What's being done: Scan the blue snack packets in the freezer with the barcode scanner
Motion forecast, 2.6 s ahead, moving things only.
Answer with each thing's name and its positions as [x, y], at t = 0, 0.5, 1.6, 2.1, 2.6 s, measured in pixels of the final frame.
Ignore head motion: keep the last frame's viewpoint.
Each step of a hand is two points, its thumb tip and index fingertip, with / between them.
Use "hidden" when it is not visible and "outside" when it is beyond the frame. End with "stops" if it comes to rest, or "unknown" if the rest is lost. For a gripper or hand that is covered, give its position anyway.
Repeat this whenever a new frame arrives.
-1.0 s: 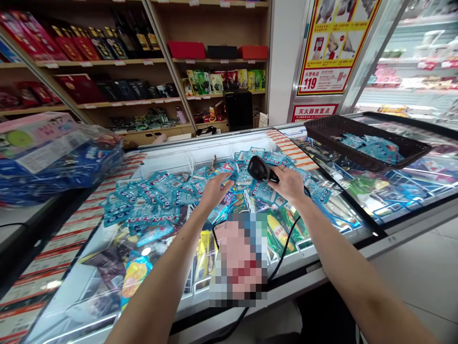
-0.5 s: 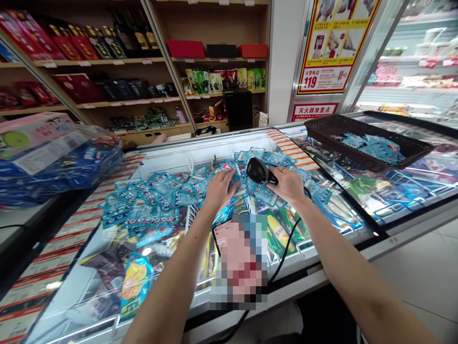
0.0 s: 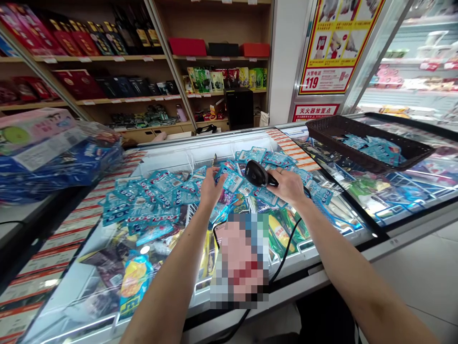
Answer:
black barcode scanner: [258, 175] [253, 183] [255, 181] [260, 178] [259, 177]
left hand: [226, 175]/[220, 170] [220, 172]/[216, 168] [210, 175]/[202, 166] [212, 186]/[220, 182] [230, 192]/[240, 189]

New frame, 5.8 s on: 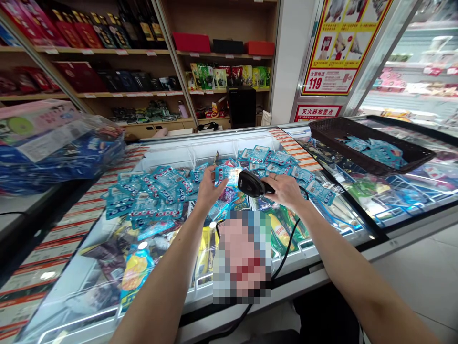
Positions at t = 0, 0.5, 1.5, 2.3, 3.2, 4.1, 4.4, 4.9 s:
black barcode scanner: [253, 184] [253, 183] [254, 181] [264, 167] [265, 166] [255, 181] [253, 186] [253, 186]
blue snack packet: [228, 176] [227, 175] [219, 173] hidden hidden hidden hidden hidden
blue snack packet: hidden hidden hidden hidden [247, 187] [224, 176] stops
left hand: [228, 180]/[218, 168] [225, 179]/[216, 168] [218, 177]/[208, 166] [231, 182]/[233, 177] [245, 187]/[246, 187] [222, 175]/[213, 170] stops
right hand: [263, 191]/[262, 181] [264, 191]/[263, 180] [263, 189]/[262, 179] [272, 178]/[273, 166] [273, 178]/[274, 166] [265, 189]/[263, 179] [263, 192]/[260, 182] [263, 193]/[260, 182]

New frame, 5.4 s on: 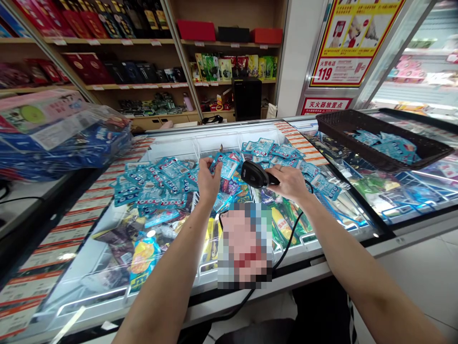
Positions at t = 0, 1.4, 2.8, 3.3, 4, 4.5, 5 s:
black barcode scanner: [257, 175] [281, 158] [283, 159] [269, 162] [282, 162] [268, 152] [250, 175]
bunch of blue snack packets: hidden [255, 150] [260, 155] [245, 169] [237, 193] stops
blue snack packet: hidden hidden hidden hidden [239, 168] [214, 168] [218, 169]
left hand: [220, 165]/[212, 161] [223, 174]/[226, 172] [259, 157]/[260, 151] [248, 171]/[247, 159] [240, 179]/[237, 157] [211, 176]/[206, 156] [210, 174]/[210, 163]
right hand: [267, 182]/[266, 172] [286, 171]/[291, 154] [280, 164]/[280, 168] [265, 168]/[267, 172] [276, 169]/[280, 175] [266, 165]/[270, 169] [262, 188]/[260, 176]

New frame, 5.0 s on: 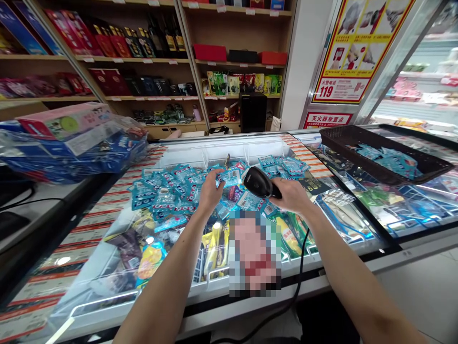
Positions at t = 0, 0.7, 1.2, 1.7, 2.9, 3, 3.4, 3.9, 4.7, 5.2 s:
black barcode scanner: [260, 183] [256, 190] [258, 183] [269, 175] [269, 175] [267, 177] [261, 183] [258, 187] [261, 184] [265, 182]
blue snack packet: hidden hidden hidden hidden [223, 177] [222, 175] [223, 175] [226, 177] [211, 174] hidden
left hand: [223, 182]/[223, 171] [223, 182]/[226, 170] [220, 181]/[222, 169] [237, 190]/[241, 183] [226, 178]/[216, 171] [224, 177]/[217, 174] [226, 179]/[220, 174] [229, 180]/[226, 176] [216, 177]/[203, 165] [229, 190]/[233, 184]
right hand: [272, 196]/[270, 185] [266, 200]/[265, 190] [268, 196]/[266, 184] [275, 187]/[277, 177] [274, 188]/[276, 177] [273, 189]/[274, 179] [272, 196]/[268, 180] [270, 198]/[268, 188] [272, 197]/[270, 186] [275, 194]/[273, 184]

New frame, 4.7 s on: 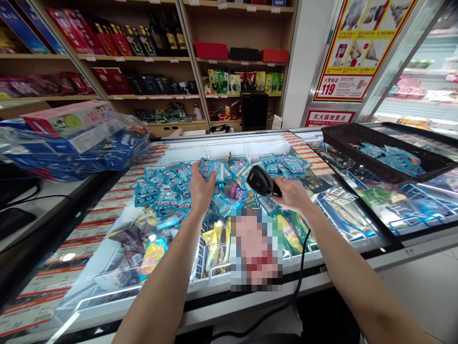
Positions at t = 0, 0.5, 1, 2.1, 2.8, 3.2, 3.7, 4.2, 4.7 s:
black barcode scanner: [263, 182] [266, 179] [271, 174] [273, 170] [264, 181] [260, 186] [257, 188] [259, 186] [262, 184]
blue snack packet: hidden hidden hidden [252, 172] [230, 174] [232, 175] [232, 177] [229, 173] [203, 180]
left hand: [218, 174]/[205, 162] [230, 188]/[235, 181] [226, 182]/[227, 180] [255, 182]/[245, 166] [227, 175]/[226, 168] [229, 177]/[231, 168] [230, 176]/[232, 169] [225, 173]/[225, 164] [204, 177]/[205, 169]
right hand: [273, 194]/[272, 183] [276, 191]/[275, 181] [279, 186]/[280, 176] [280, 183]/[282, 173] [275, 192]/[273, 181] [272, 196]/[269, 185] [269, 198]/[266, 188] [270, 197]/[268, 187] [272, 195]/[270, 184]

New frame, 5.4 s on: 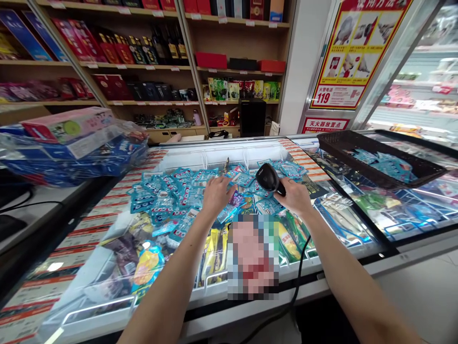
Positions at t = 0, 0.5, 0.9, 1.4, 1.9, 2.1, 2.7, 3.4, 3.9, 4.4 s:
black barcode scanner: [269, 179] [270, 176] [269, 178] [266, 182] [260, 189] [259, 190] [258, 192] [258, 193] [261, 188] [265, 184]
blue snack packet: hidden [249, 184] [241, 189] [229, 181] [234, 180] [234, 180] [233, 180] [233, 180] [201, 174] hidden
left hand: [236, 186]/[235, 180] [253, 189]/[251, 180] [237, 190]/[240, 184] [224, 184]/[228, 177] [228, 186]/[225, 177] [228, 186]/[226, 177] [227, 185]/[226, 177] [227, 185]/[226, 176] [195, 178]/[189, 167] [188, 182]/[181, 173]
right hand: [276, 191]/[277, 181] [277, 189]/[278, 181] [276, 191]/[277, 182] [274, 194]/[274, 184] [271, 201]/[269, 191] [271, 201]/[269, 192] [268, 203]/[266, 193] [268, 204]/[267, 193] [272, 200]/[270, 190] [274, 196]/[274, 186]

